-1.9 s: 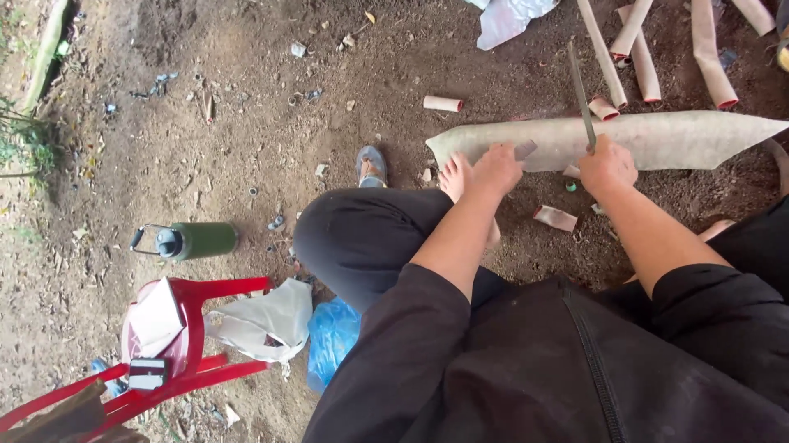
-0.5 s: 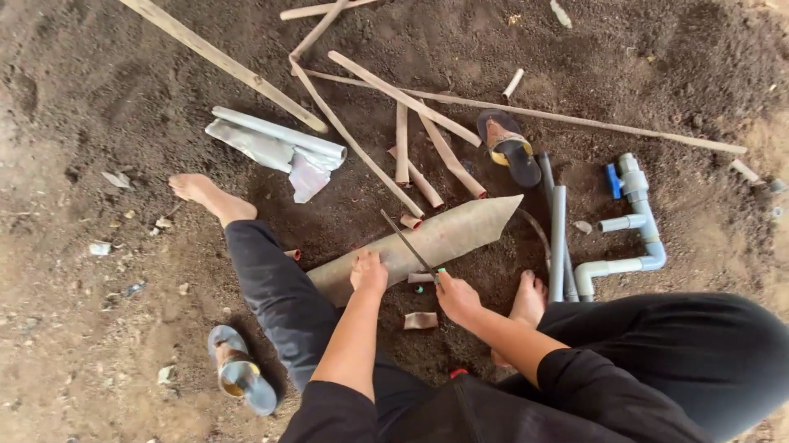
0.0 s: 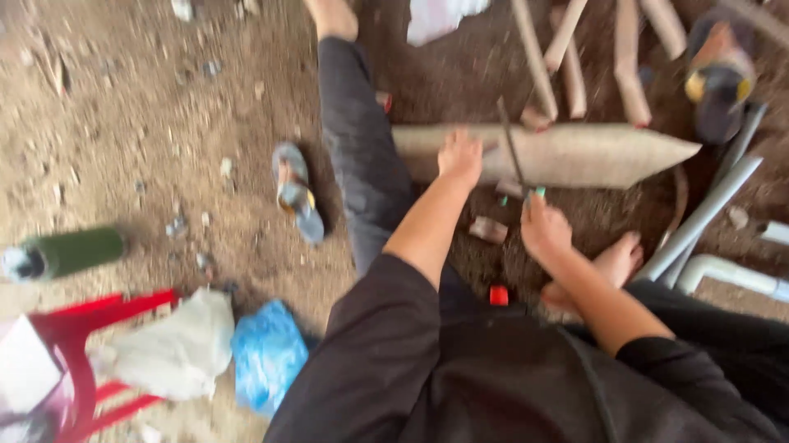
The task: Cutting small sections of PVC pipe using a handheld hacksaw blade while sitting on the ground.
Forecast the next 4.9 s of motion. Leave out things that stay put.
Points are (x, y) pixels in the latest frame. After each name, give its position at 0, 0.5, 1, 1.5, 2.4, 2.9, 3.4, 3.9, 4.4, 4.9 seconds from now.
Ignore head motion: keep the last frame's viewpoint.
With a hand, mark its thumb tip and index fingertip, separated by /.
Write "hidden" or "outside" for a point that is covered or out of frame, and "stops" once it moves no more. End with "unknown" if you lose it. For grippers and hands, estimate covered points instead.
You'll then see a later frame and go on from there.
hacksaw blade: (512, 145) (500, 157) (494, 141) (483, 128) (501, 155) (496, 159) (491, 157) (490, 126) (495, 153) (489, 163)
short grey PVC pipe piece: (488, 146) (490, 148) (492, 146) (485, 145) (484, 149) (485, 152) (486, 160) (481, 168) (477, 156) (474, 150)
left hand: (476, 153)/(474, 152) (476, 152)/(478, 151) (477, 154)/(478, 155) (470, 155)/(471, 159) (471, 155)/(469, 159) (475, 156)/(474, 163) (473, 163)/(470, 169) (469, 165)/(466, 170) (467, 168)/(460, 165) (463, 160)/(458, 158)
right hand: (528, 208)/(531, 214) (519, 215)/(527, 218) (512, 199)/(518, 201) (506, 192)/(509, 192) (519, 214)/(528, 218) (516, 215)/(521, 218) (510, 223)/(512, 221) (501, 188)/(512, 196) (514, 214)/(521, 221) (506, 226)/(515, 226)

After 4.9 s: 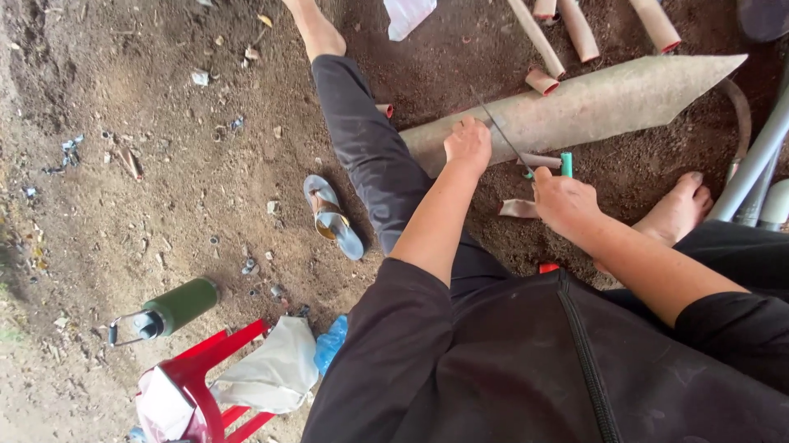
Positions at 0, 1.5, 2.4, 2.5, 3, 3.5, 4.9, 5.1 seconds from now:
hacksaw blade: (502, 134) (507, 122) (483, 102) (492, 70) (503, 135) (492, 132) (495, 131) (481, 112)
right hand: (535, 195)/(544, 193) (548, 175)/(557, 178) (517, 145)/(519, 144) (522, 145)/(525, 145) (535, 186)/(545, 187) (534, 187)/(536, 182) (537, 195)/(518, 154) (535, 178)/(511, 145)

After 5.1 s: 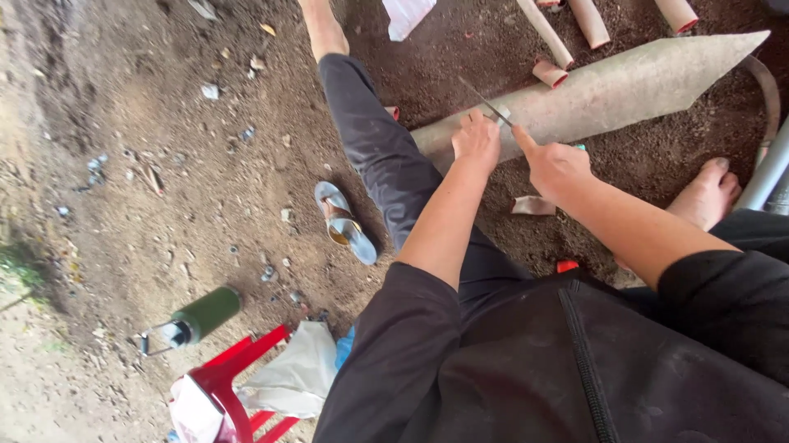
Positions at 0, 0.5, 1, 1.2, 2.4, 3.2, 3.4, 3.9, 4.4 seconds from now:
hacksaw blade: (486, 102) (508, 111) (515, 98) (500, 111) (502, 109) (472, 92) (504, 72) (502, 110) (502, 122)
short grey PVC pipe piece: (497, 114) (498, 112) (496, 114) (492, 116) (493, 122) (499, 131) stops
left hand: (486, 131)/(481, 132) (490, 132)/(483, 129) (482, 125)/(480, 126) (481, 123)/(480, 126) (482, 125)/(479, 126) (493, 125)/(487, 131) (496, 145)/(484, 135) (494, 137)/(480, 131) (490, 134)/(483, 133)
right hand: (544, 167)/(518, 134) (548, 172)/(529, 127) (559, 162)/(543, 127) (555, 177)/(534, 143) (554, 171)/(537, 136) (527, 141)/(506, 104) (547, 147)/(535, 103) (548, 174)/(534, 142) (550, 180)/(533, 151)

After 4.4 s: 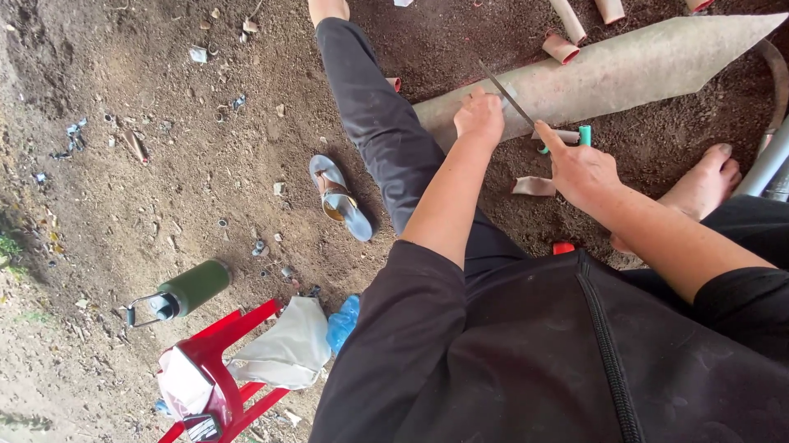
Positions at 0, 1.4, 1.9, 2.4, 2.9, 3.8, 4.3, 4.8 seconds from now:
hacksaw blade: (508, 96) (519, 87) (507, 95) (506, 99) (515, 99) (523, 100) (519, 80) (511, 90)
short grey PVC pipe piece: (504, 103) (500, 100) (500, 96) (502, 93) stops
right hand: (557, 158)/(540, 128) (555, 145)/(564, 141) (550, 155)/(560, 151) (556, 158)/(558, 156) (561, 159)/(558, 158) (559, 142)/(561, 147) (583, 155)/(555, 112) (559, 169)/(550, 124)

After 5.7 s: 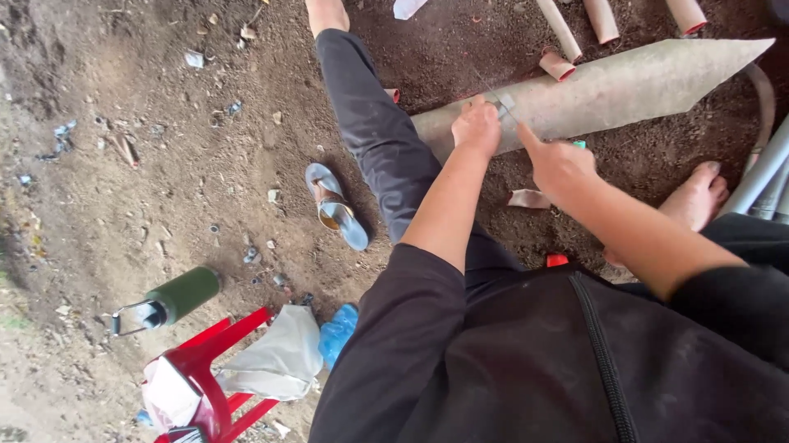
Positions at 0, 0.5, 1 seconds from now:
right hand: (544, 161)/(523, 122) (576, 174)/(551, 138) (574, 190)/(552, 151)

